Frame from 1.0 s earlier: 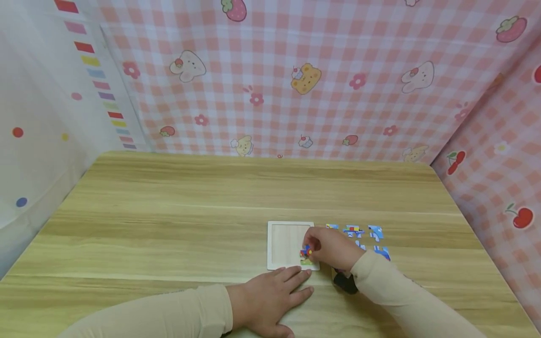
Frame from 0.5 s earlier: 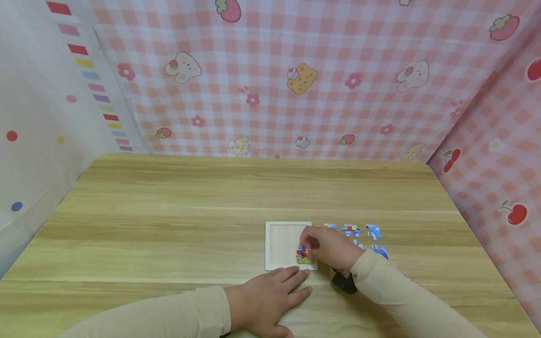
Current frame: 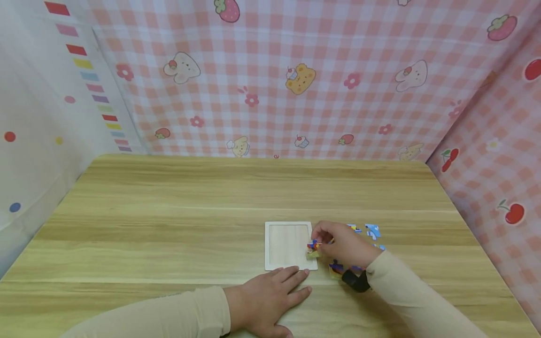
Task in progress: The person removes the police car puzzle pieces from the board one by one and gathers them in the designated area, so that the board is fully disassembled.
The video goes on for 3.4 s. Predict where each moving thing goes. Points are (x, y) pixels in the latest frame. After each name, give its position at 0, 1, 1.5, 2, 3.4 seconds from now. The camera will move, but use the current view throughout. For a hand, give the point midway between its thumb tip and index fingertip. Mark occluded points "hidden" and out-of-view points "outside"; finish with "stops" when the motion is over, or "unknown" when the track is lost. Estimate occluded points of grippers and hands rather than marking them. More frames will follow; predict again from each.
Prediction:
blue, red and yellow-green jigsaw piece: (314, 249) (360, 248) (378, 255) (384, 268) (383, 270)
right hand: (313, 241) (356, 238) (372, 247) (378, 259) (375, 264)

